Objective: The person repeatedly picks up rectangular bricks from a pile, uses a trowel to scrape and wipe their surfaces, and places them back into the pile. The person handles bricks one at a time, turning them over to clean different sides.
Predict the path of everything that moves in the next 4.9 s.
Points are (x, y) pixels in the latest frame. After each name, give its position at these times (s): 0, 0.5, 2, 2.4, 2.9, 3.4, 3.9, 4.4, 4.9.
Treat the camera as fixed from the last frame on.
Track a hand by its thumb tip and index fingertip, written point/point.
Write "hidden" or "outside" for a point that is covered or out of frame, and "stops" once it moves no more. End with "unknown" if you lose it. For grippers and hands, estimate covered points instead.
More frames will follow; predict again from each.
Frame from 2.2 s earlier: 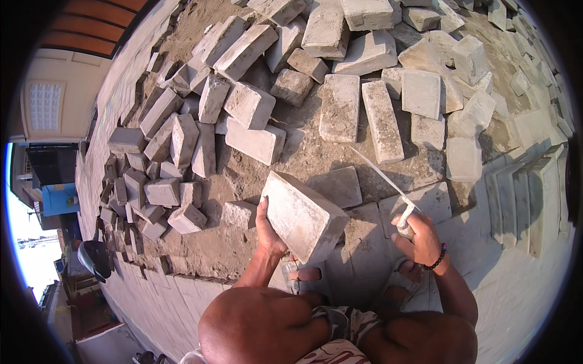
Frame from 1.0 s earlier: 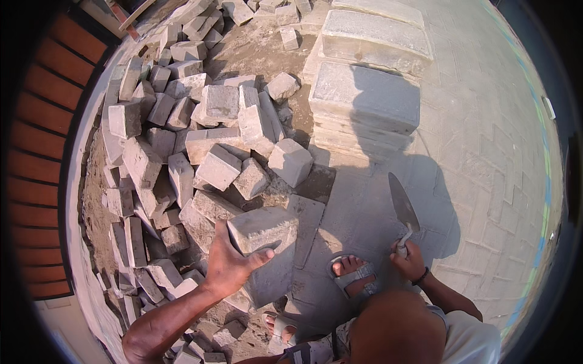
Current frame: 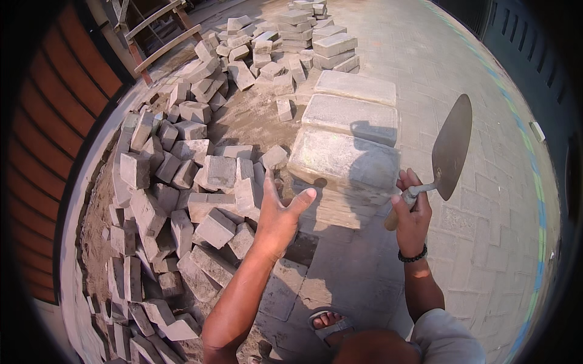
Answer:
metal trowel with wooden handle: (449, 155) (440, 158) (324, 282) (320, 274) (320, 276) (264, 297) (230, 316) (210, 317) (201, 334)
gray rectangular paving brick: (159, 312) (159, 312) (155, 314) (157, 314) (163, 330) (184, 342) (203, 345) stops
left hand: (311, 192)/(267, 172) (217, 337)/(211, 314) (156, 323)/(165, 315) (153, 324)/(157, 320) (168, 336)/(150, 332) (202, 356)/(180, 346) (223, 362)/(197, 358) outside outside
right hand: (393, 200)/(404, 177) (402, 187)/(415, 173) (318, 308)/(317, 295) (322, 308)/(324, 296) (320, 309)/(320, 294) (292, 329)/(299, 319) (258, 329)/(258, 320) (242, 323)/(241, 315) (241, 340)/(241, 331)

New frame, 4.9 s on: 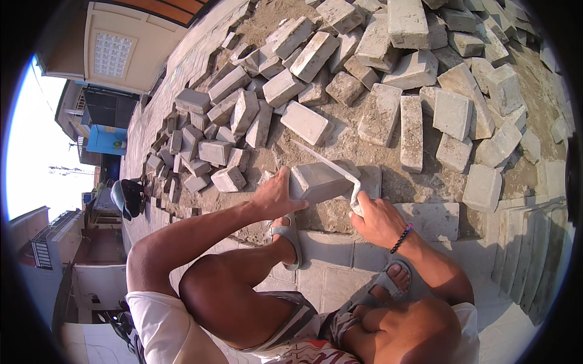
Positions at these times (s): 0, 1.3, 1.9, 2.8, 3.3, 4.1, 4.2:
metal trowel with wooden handle: (332, 165) (379, 148) (347, 162) (378, 173) (390, 175) (377, 171) (337, 199)
gray rectangular paving brick: (322, 181) (323, 180) (323, 185) (330, 178) (333, 188) (330, 195) (329, 197)
left hand: (304, 208)/(285, 180) (313, 186)/(303, 170) (295, 178)/(301, 183) (322, 197)/(309, 161) (323, 183)/(307, 170) (296, 181)/(305, 182) (298, 182)/(305, 186)
right hand: (356, 213)/(365, 205) (383, 201)/(394, 188) (358, 213)/(370, 206) (384, 212)/(391, 202) (390, 220)/(396, 213) (369, 232)/(381, 217) (346, 252)/(356, 241)

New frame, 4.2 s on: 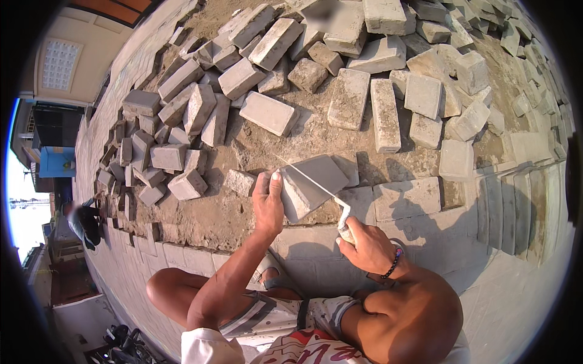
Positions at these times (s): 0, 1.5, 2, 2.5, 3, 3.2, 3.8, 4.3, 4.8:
metal trowel with wooden handle: (321, 187) (346, 193) (348, 177) (356, 177) (359, 166) (354, 176) (368, 177) (360, 185) (405, 173)
gray rectangular paving brick: (312, 186) (327, 181) (325, 178) (330, 178) (328, 180) (330, 179) (327, 174) (320, 166) (342, 177)
left hand: (276, 174)/(282, 178) (321, 185)/(305, 158) (320, 199)/(305, 161) (321, 196)/(303, 159) (324, 201)/(299, 160) (326, 200)/(303, 160) (321, 191)/(300, 151) (301, 156)/(278, 139) (332, 192)/(333, 156)
right hand: (341, 241)/(348, 227) (384, 233)/(389, 219) (342, 233)/(348, 227) (347, 215)/(349, 219) (350, 219)/(352, 221) (346, 216)/(349, 219) (356, 218)/(360, 220) (350, 222)/(359, 218) (373, 214)/(376, 216)

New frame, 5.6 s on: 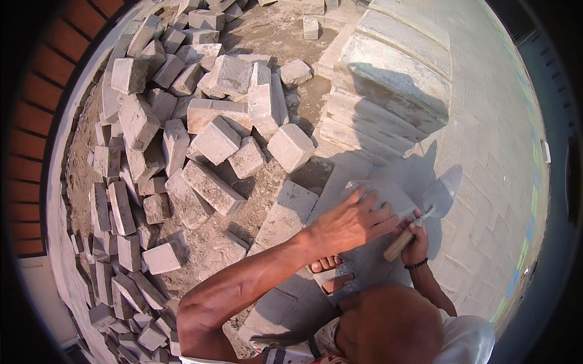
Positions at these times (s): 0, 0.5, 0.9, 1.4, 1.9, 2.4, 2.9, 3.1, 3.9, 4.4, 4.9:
metal trowel with wooden handle: (441, 195) (421, 194) (422, 193) (421, 184) (398, 212) (416, 209) (381, 230) (354, 228) (210, 274) (188, 276) (200, 290)
gray rectangular paving brick: (381, 202) (349, 207) (352, 205) (341, 177) stops
dirt-crusted gray paving brick: (221, 258) (221, 258) (221, 258) (221, 258) (221, 258) (220, 265) (189, 278) (175, 307) (175, 320) stops
left hand: (370, 228)/(391, 217) (311, 225)/(325, 206) (336, 218)/(311, 202) (368, 221)/(354, 191) (199, 304)/(185, 277) (242, 285)/(209, 264) (207, 293)/(179, 264) (203, 306)/(171, 284) (207, 312)/(172, 317) (197, 312)/(173, 315) (197, 314)/(174, 312)
right hand: (413, 225)/(411, 207) (399, 225)/(399, 212) (397, 223)/(398, 212) (400, 200)/(396, 192) (377, 241)/(379, 231) (393, 265)/(399, 251) (372, 280)/(379, 263) (363, 278)/(365, 266) (235, 298)/(238, 288) (218, 294)/(218, 282) (232, 301)/(228, 290)

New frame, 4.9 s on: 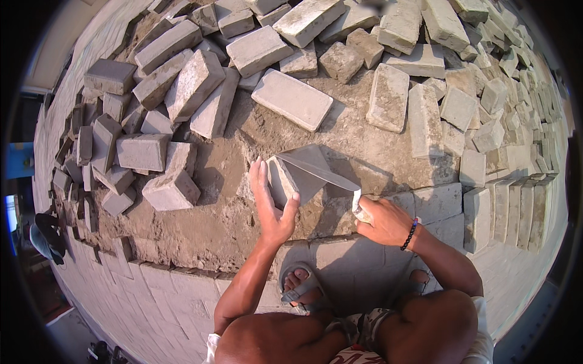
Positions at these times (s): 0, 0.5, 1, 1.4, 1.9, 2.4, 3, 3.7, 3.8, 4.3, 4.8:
metal trowel with wooden handle: (324, 175) (331, 163) (331, 166) (321, 178) (334, 169) (333, 169) (348, 163) (338, 190) (318, 213) (350, 175) (338, 184)
left hand: (295, 195)/(262, 163) (284, 198)/(257, 167) (285, 197)/(256, 166) (287, 197)/(261, 166) (283, 197)/(256, 167) (287, 197)/(256, 167) (292, 195)/(264, 165) (281, 187)/(266, 163) (277, 182)/(265, 160) (288, 177)/(271, 155) (309, 199)/(285, 159)
right hand: (362, 222)/(364, 208) (373, 200)/(372, 187) (365, 210)/(367, 197) (359, 223)/(363, 209) (368, 213)/(370, 200) (369, 213)/(374, 200) (368, 208)/(372, 196) (355, 245)/(357, 233) (339, 262)/(341, 250) (351, 229)/(355, 220) (345, 247)/(348, 234)

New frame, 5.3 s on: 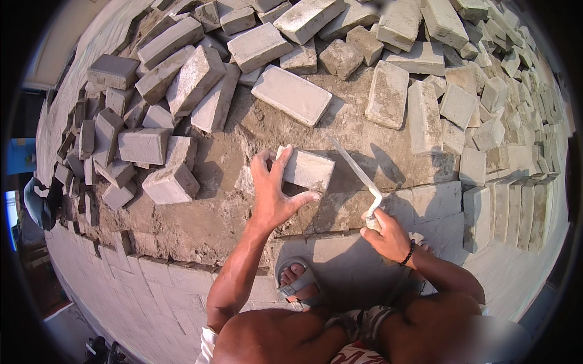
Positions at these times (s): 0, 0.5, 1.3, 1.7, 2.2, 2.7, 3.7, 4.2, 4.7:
metal trowel with wooden handle: (359, 171) (345, 191) (386, 156) (385, 154) (392, 144) (313, 172) (331, 172) (327, 171) (310, 187)
dirt-crusted gray paving brick: (305, 170) (327, 163) (347, 159) (345, 155) (311, 167) (292, 181) (291, 198) (292, 204) (294, 202)
left hand: (318, 202)/(285, 149) (330, 180)/(284, 135) (349, 179)/(324, 143) (344, 178)/(324, 143) (314, 192)/(285, 161) (286, 209)/(258, 183) (292, 234)/(258, 206) (300, 246)/(270, 219) (275, 219)/(278, 209)
right hand: (364, 231)/(366, 218) (372, 234)/(378, 218) (386, 206)/(393, 192) (379, 203)/(386, 193) (387, 213)/(389, 202) (345, 228)/(348, 215) (350, 216)/(357, 208) (356, 212)/(361, 204) (354, 220)/(358, 211)

